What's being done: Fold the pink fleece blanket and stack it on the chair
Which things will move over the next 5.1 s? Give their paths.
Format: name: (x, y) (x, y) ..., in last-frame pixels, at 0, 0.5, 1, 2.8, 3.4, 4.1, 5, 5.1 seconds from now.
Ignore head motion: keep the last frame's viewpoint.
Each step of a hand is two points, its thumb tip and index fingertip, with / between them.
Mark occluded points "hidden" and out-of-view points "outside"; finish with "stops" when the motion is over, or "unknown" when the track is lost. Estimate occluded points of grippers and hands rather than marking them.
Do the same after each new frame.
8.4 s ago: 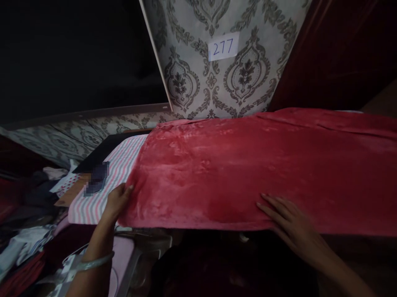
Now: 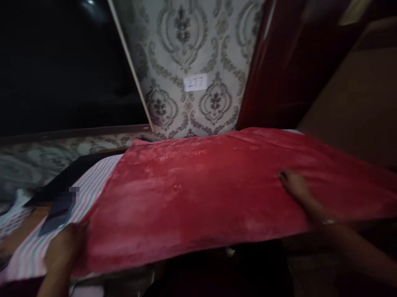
pink fleece blanket: (220, 190) (210, 173) (217, 161) (226, 152) (223, 157) (220, 159) (222, 157) (223, 156)
right hand: (281, 175)/(277, 176) (279, 172)/(274, 173) (279, 170)/(275, 172) (297, 105)/(295, 110) (295, 113)/(294, 114) (262, 129)/(259, 130) (259, 127)/(256, 125) (253, 127)/(249, 125)

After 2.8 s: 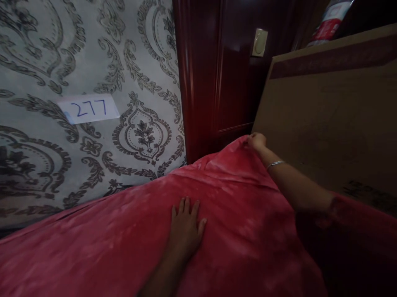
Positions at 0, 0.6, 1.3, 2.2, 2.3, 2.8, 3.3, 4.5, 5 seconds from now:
pink fleece blanket: (167, 243) (170, 241) (167, 238) (169, 238) (169, 239) (169, 242) (169, 242) (176, 229) (177, 233)
left hand: (202, 218)/(197, 202) (203, 221)/(199, 204) (194, 216)/(193, 202) (196, 218)/(193, 202) (196, 218)/(192, 201) (191, 216)/(185, 201) (193, 214)/(187, 199) (192, 207)/(186, 195) (193, 206)/(187, 195)
right hand: (244, 132)/(244, 138) (244, 140)/(244, 141) (219, 161)/(215, 161) (215, 159)/(210, 157) (208, 161)/(203, 159) (198, 173)/(191, 171) (204, 178)/(201, 169) (309, 184)/(309, 181) (345, 204)/(344, 204)

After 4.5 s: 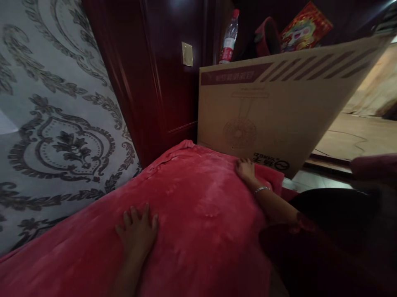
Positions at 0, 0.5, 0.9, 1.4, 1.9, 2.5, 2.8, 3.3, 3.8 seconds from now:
pink fleece blanket: (136, 243) (137, 247) (134, 250) (135, 250) (133, 254) (135, 249) stops
right hand: (237, 164)/(237, 162) (253, 172)/(253, 172) (255, 175)/(257, 177) (259, 177)/(261, 178) (280, 165)/(277, 163) (251, 174)/(257, 171) (242, 178)/(243, 171) (211, 174)/(209, 164) (242, 171)/(242, 166)

